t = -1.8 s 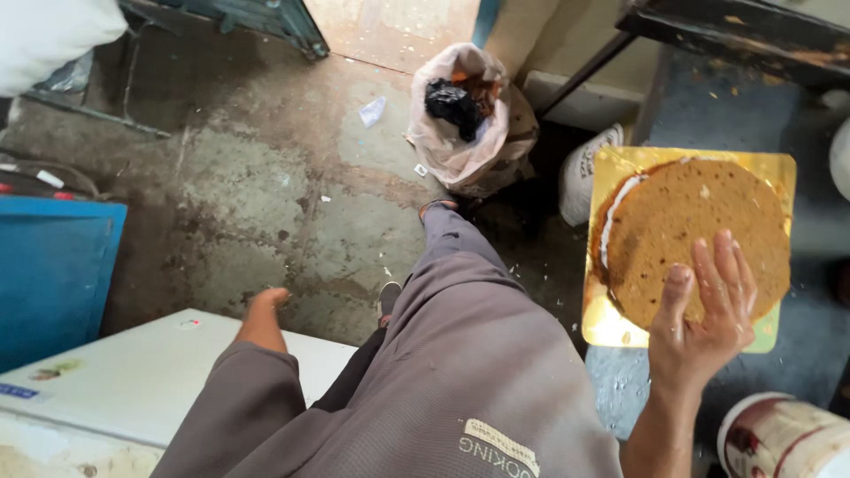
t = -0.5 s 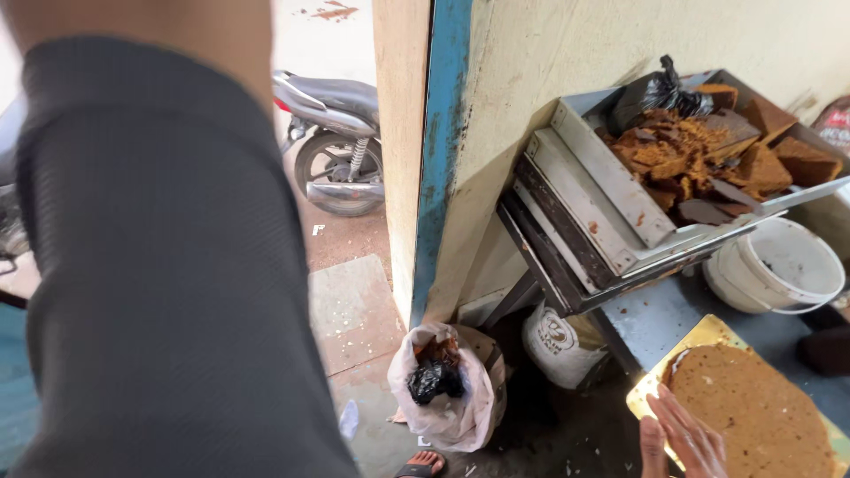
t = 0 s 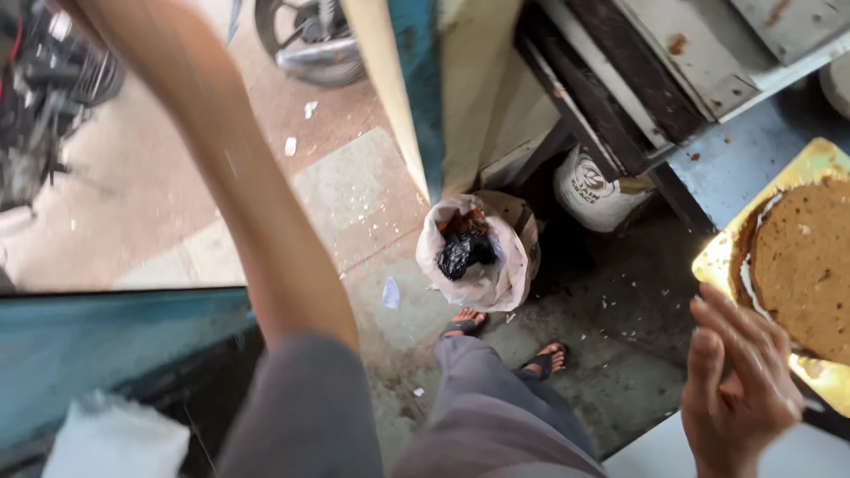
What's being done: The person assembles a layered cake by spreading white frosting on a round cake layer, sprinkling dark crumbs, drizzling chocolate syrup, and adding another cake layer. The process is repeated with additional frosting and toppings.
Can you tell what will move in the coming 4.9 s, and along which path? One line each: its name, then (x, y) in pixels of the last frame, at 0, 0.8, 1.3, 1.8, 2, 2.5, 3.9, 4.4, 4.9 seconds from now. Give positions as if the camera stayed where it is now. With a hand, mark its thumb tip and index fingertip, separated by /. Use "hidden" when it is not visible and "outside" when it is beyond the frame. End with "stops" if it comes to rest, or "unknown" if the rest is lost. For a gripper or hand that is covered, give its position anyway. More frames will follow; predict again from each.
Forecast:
round layered cake on gold board: (804, 270) (804, 270) (804, 270) (804, 270) (804, 270) (831, 304) outside stops
left hand: (271, 64)/(229, 48) (426, 265)/(406, 256) (655, 260)/(653, 244) (744, 284)/(755, 253) (756, 297)/(765, 251) (758, 290)/(753, 236) (818, 323)/(814, 280) outside outside
right hand: (695, 320)/(691, 308) outside (756, 342)/(771, 304) (725, 352)/(735, 303) (789, 345)/(797, 301) (829, 309)/(832, 288) outside outside outside

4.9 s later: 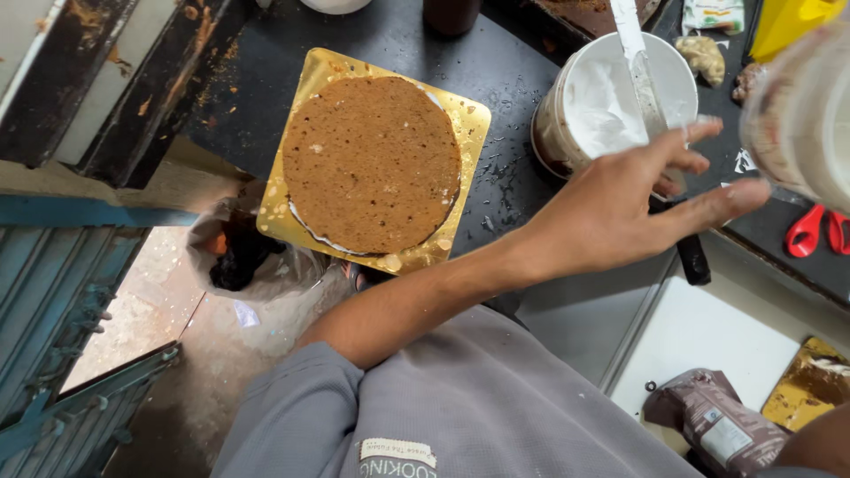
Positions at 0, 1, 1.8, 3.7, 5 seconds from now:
white frosting bucket with brown label: (616, 104) (616, 104) (616, 104) (616, 104) (609, 128)
white bucket of clear syrup: (804, 113) (308, 191) (272, 185) (770, 152) (770, 152)
long palette knife with black handle: (648, 100) (648, 100) (648, 100) (648, 100) (728, 139)
left hand: (740, 208)/(707, 123) (282, 231)/(246, 227) (242, 245)/(206, 238) (254, 215)/(252, 205) (574, 142)/(541, 133)
right hand: (808, 125)/(785, 133) (325, 207)/(356, 222) (429, 74)/(432, 85) unknown

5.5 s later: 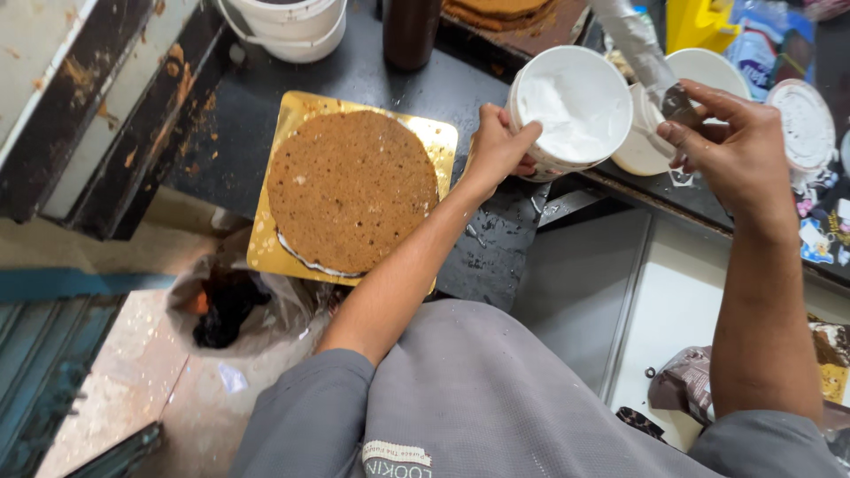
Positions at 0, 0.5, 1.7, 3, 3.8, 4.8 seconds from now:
white frosting bucket with brown label: (568, 112) (564, 107) (476, 47) (143, 163) (163, 176) (471, 105)
long palette knife with black handle: (660, 82) (689, 31) outside (308, 234) (309, 170) (593, 97)
left hand: (539, 124)/(510, 120) (533, 115)/(506, 108) (423, 88)/(394, 60) (185, 243)/(130, 235) (195, 248)/(137, 241) (434, 149)/(411, 139)
right hand: (663, 133)/(678, 84) (714, 92)/(707, 46) (786, 47)/(771, 9) (393, 214)/(373, 210) (448, 127)/(407, 122) (638, 166)/(612, 152)

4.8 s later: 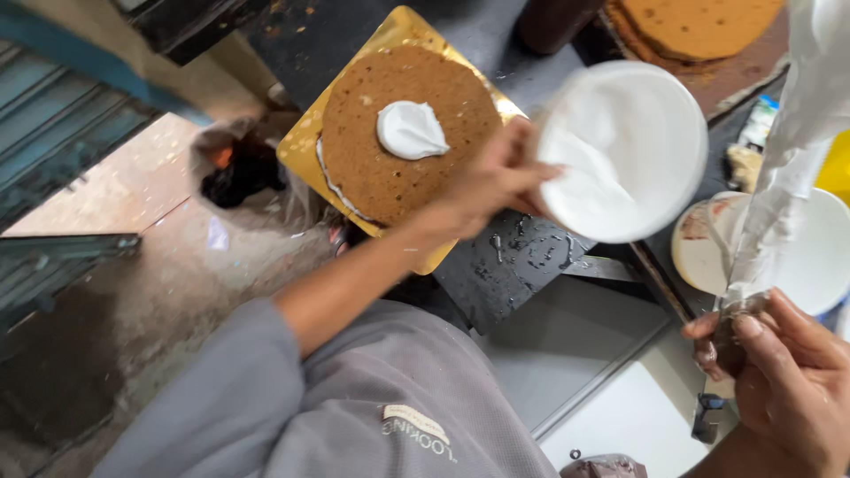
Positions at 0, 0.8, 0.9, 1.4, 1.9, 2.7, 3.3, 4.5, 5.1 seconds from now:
round layered cake on gold board: (405, 137) (431, 130) (426, 132) (413, 121) (451, 132) (452, 138) (440, 135) (456, 135) (443, 130)
white frosting bucket with brown label: (618, 151) (675, 175) stops
long palette knife with black handle: (768, 232) (652, 161) (743, 170) (726, 223) (547, 204) (526, 204) (533, 181) (642, 204) (508, 171)
left hand: (557, 170)/(538, 145) (324, 133)/(336, 148) (323, 137)/(337, 146) (323, 188)/(327, 186) (354, 158)/(365, 153) (359, 162)/(369, 158) (347, 159)/(359, 156) (330, 161)/(313, 147) (359, 174)/(364, 172)
right hand: (741, 319)/(721, 286) (683, 254)/(681, 225) (781, 252)/(775, 221) (773, 265)/(771, 249) (586, 253)/(579, 216) (538, 240)/(541, 227) (541, 237)/(546, 217) (711, 322)/(706, 286) (518, 219)/(519, 202)

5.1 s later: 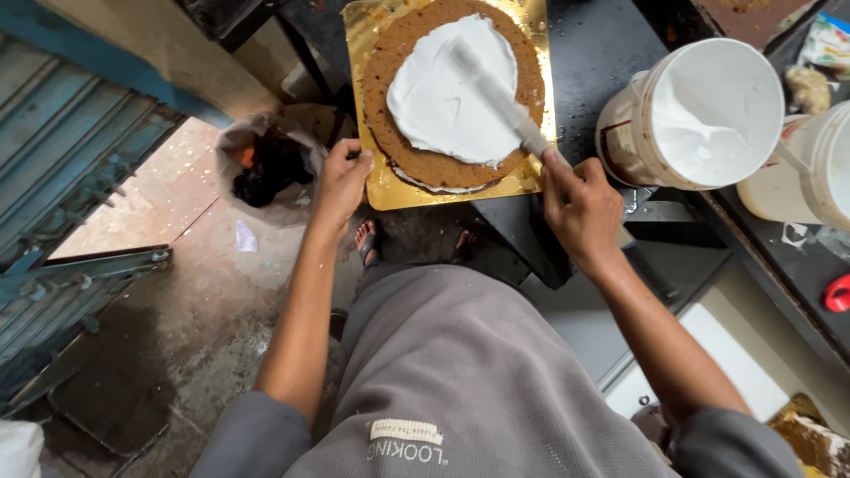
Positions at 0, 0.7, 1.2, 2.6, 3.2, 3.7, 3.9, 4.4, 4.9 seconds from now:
round layered cake on gold board: (452, 96) (464, 97) (457, 99) (470, 102) (470, 92) (460, 90) (463, 101) (462, 92) (452, 101)
long palette knife with black handle: (525, 130) (501, 145) (516, 135) (525, 127) (560, 161) (520, 204) (563, 156) (534, 190) (474, 178)
left hand: (370, 151)/(374, 149) (381, 155)/(382, 154) (381, 158)/(382, 157) (386, 159)/(386, 157) (382, 150)/(384, 149) (367, 149)/(373, 144) (368, 154)/(373, 149) (369, 149)/(375, 145) (369, 161)/(376, 157)
right hand: (539, 180)/(539, 161) (519, 194)/(521, 172) (513, 181)/(522, 167) (545, 179)/(543, 153) (559, 227)/(558, 197) (545, 233)/(543, 210) (573, 214)/(574, 193) (561, 235)/(563, 212) (505, 218)/(502, 191)

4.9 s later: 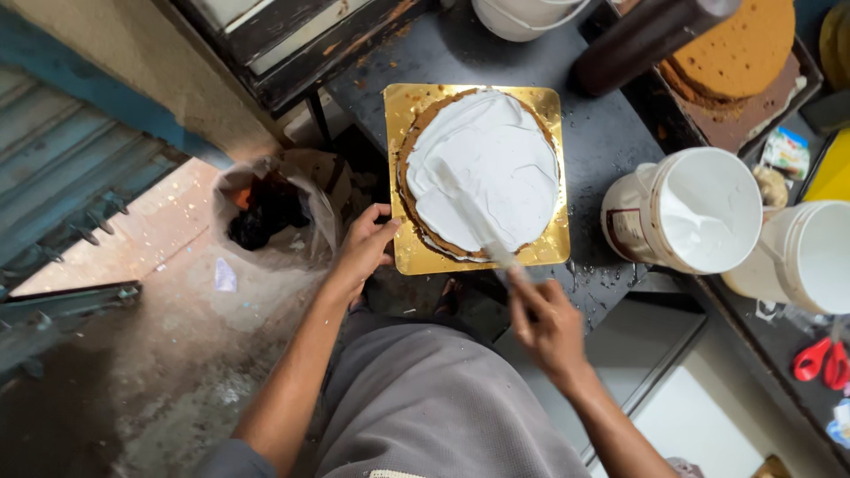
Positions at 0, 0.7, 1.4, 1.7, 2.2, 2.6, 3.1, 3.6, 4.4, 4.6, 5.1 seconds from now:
round layered cake on gold board: (478, 175) (480, 175) (486, 163) (481, 167) (481, 163) (477, 168) (474, 163) (475, 156) (481, 168) stops
long palette knife with black handle: (494, 247) (512, 231) (488, 241) (561, 220) (527, 257) (517, 244) (473, 237) (546, 210) (500, 190) (508, 214) (480, 210)
right hand: (519, 287)/(520, 262) (543, 270)/(539, 240) (526, 276)/(518, 250) (576, 265)/(578, 245) (559, 299)/(556, 273) (544, 292)/(543, 271) (517, 278)/(511, 253) (560, 261)/(561, 242) (526, 244)/(525, 217) (542, 255)/(544, 236) (505, 263)/(505, 237)

